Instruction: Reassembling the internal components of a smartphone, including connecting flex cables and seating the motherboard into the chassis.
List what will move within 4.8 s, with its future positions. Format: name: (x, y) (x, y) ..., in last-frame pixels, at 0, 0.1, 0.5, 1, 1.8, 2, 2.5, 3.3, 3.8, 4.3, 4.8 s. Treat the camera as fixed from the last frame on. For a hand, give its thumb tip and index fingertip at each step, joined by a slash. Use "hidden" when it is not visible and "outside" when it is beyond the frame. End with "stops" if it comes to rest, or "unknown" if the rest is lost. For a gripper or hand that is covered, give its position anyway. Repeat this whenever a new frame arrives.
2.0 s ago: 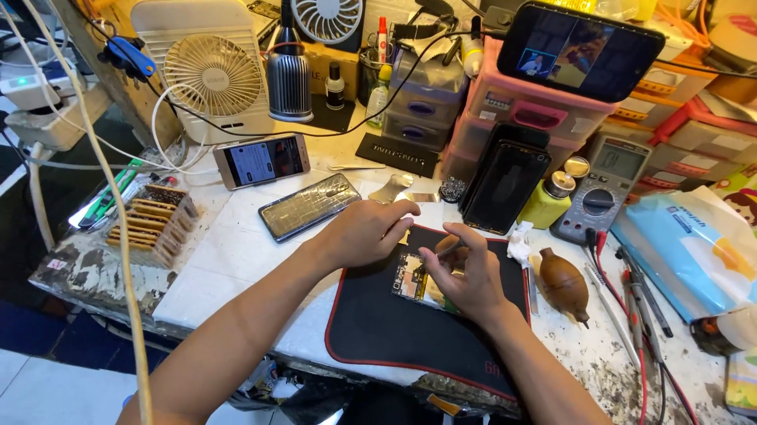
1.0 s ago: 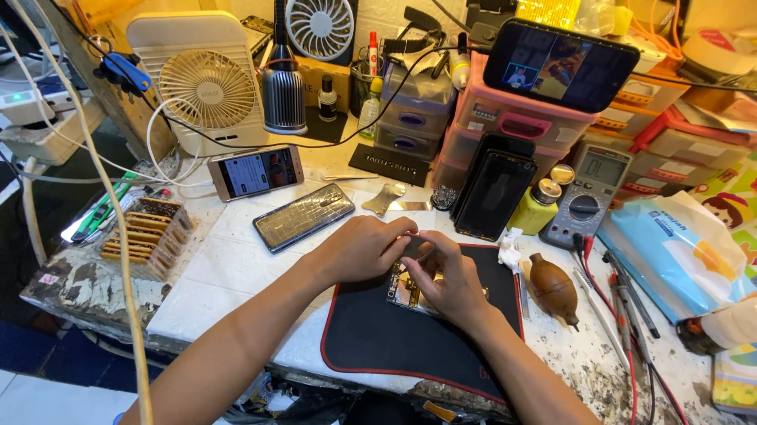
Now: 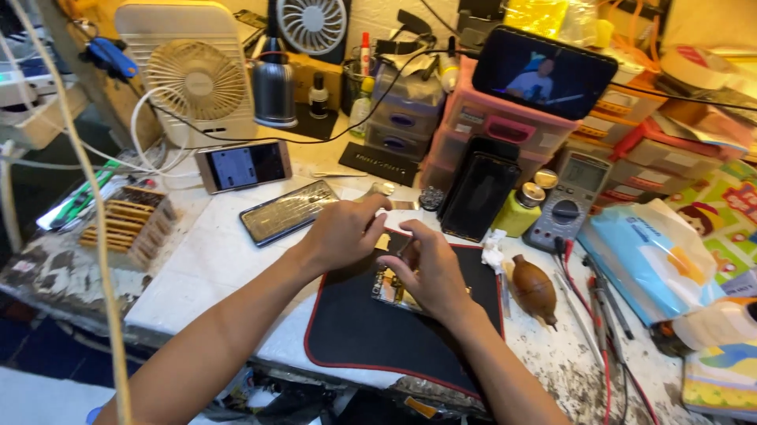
metal tweezers: (403, 247) (406, 240) (402, 244) (397, 242) (397, 243) (397, 246) (395, 245) (408, 242) (436, 230) (418, 227) (409, 230)
right hand: (385, 260)/(402, 225) (386, 263)/(399, 220) (381, 263)/(398, 221) (399, 259)/(399, 217) (395, 262)/(394, 222) (388, 261)/(391, 226) (387, 259)/(390, 228) (390, 259)/(395, 221) (425, 236)/(454, 208) (425, 234)/(436, 213) (416, 242)/(415, 235)

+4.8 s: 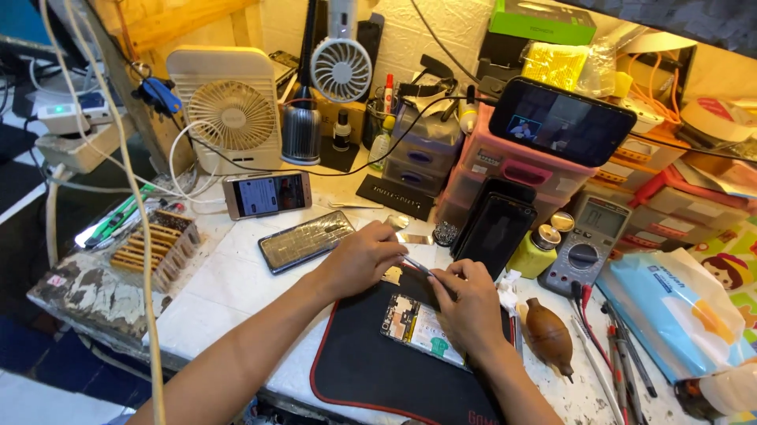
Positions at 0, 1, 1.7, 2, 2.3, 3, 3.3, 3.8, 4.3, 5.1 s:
small motherboard cover plate: (392, 275) (388, 270) (387, 269) (393, 259) (403, 260) (408, 275) stops
metal tweezers: (426, 270) (435, 263) (436, 265) (453, 267) stops
left hand: (403, 259)/(403, 254) (381, 278)/(382, 258) (382, 265)/(380, 259) (380, 253)/(383, 247) (389, 258)/(393, 250) (396, 260)/(405, 255) (390, 257)/(399, 251) (398, 272)/(401, 255) (396, 268)/(399, 250) (399, 279)/(402, 250)
right hand: (432, 280)/(431, 273) (436, 287)/(440, 279) (428, 289)/(431, 272) (407, 342)/(419, 288) (407, 333)/(432, 286) (427, 283)/(424, 280) (421, 287)/(417, 281) stops

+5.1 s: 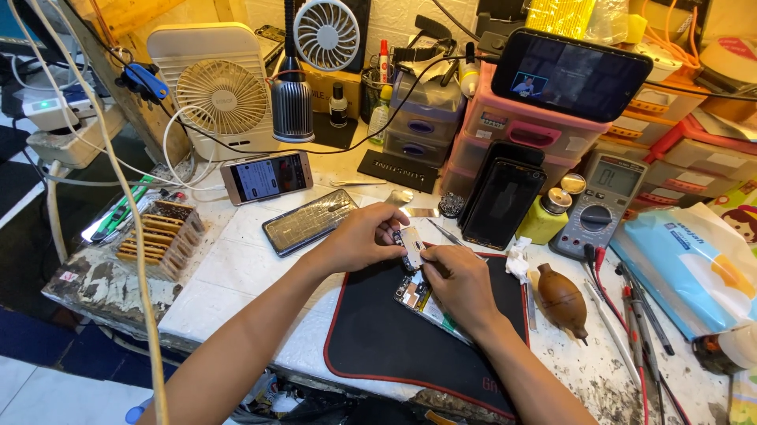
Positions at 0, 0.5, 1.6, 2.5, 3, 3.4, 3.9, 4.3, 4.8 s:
small motherboard cover plate: (412, 247) (412, 246) (408, 243) (416, 226) (389, 200) (386, 194) (384, 193) (381, 188) (376, 184)
left hand: (404, 255)/(405, 225) (403, 253)/(406, 222) (401, 242)/(399, 223) (405, 228)/(403, 205) (378, 204)/(376, 194) (373, 200)/(371, 190) (373, 198)/(371, 189) (371, 195)/(368, 185) (364, 190)/(362, 182)
right hand: (426, 265)/(422, 257) (427, 264)/(421, 257) (424, 258)/(418, 252) (435, 242)/(430, 223) (423, 251)/(418, 246) (417, 251)/(414, 246) (414, 232)/(405, 223) (398, 220)/(398, 221) (401, 217)/(408, 215)

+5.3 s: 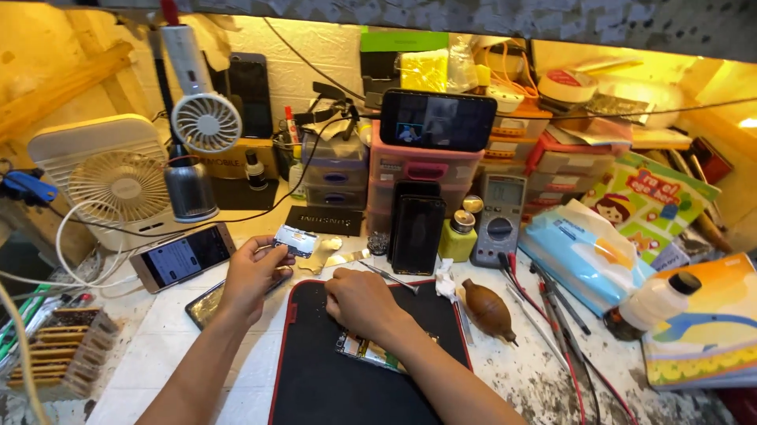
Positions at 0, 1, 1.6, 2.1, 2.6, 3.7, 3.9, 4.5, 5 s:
small motherboard cover plate: (296, 241) (303, 245) (309, 249) (325, 262) (322, 271) stops
left hand: (283, 248)/(282, 240) (292, 254)/(290, 244) (302, 260)/(301, 251) (318, 275)/(319, 265) (332, 285)/(326, 274) stops
right hand: (330, 296)/(337, 301) (334, 301)/(334, 302) (329, 281)/(335, 274) (333, 280)/(329, 254) (331, 288)/(330, 259) (335, 292)/(329, 269) (332, 292)/(329, 267) (330, 285)/(331, 263) (336, 293)/(330, 265)

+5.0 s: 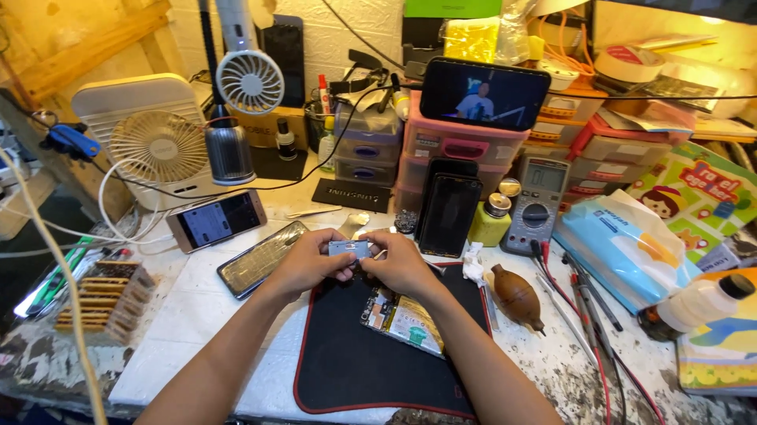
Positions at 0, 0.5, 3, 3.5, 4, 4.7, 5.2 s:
opened smartphone chassis: (409, 323) (409, 323) (409, 323) (409, 323) (409, 323) (411, 319) (410, 290)
small motherboard cover plate: (349, 249) (358, 225) (369, 242) (356, 230) (364, 238) (364, 225) (356, 214)
left hand: (356, 257)/(352, 251) (345, 240)/(346, 243) (355, 247)/(355, 239) (342, 237)/(344, 233) (352, 244)/(352, 235) (361, 240)/(358, 232) (350, 226)/(347, 215)
right hand: (362, 269)/(357, 242) (375, 233)/(376, 217) (378, 270)/(371, 272) unknown

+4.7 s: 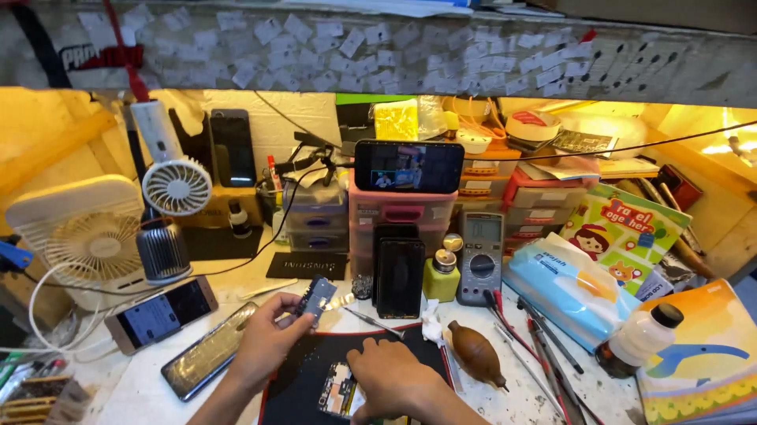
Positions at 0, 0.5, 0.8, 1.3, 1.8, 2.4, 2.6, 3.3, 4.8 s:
opened smartphone chassis: (370, 397) (367, 364) (367, 365) (366, 367) (366, 366) (365, 365) (368, 360) (365, 352) (364, 347)
small motherboard cover plate: (315, 300) (307, 289) (318, 301) (320, 304) (321, 304) (325, 304) (323, 303) (339, 311) (340, 311)
left hand: (312, 317)/(309, 308) (300, 303)/(298, 290) (312, 313)/(311, 301) (310, 314)/(311, 300) (311, 314)/(312, 301) (314, 316)/(317, 297) (315, 313)/(316, 298) (323, 322)/(326, 303) (320, 316)/(320, 305)
right hand: outside/(357, 371) (342, 380)/(365, 326) (338, 378)/(362, 326) (337, 379)/(363, 324) (337, 378)/(363, 325) (338, 379)/(362, 329) (341, 369)/(363, 324) (351, 330)/(347, 315) (357, 328)/(350, 308)

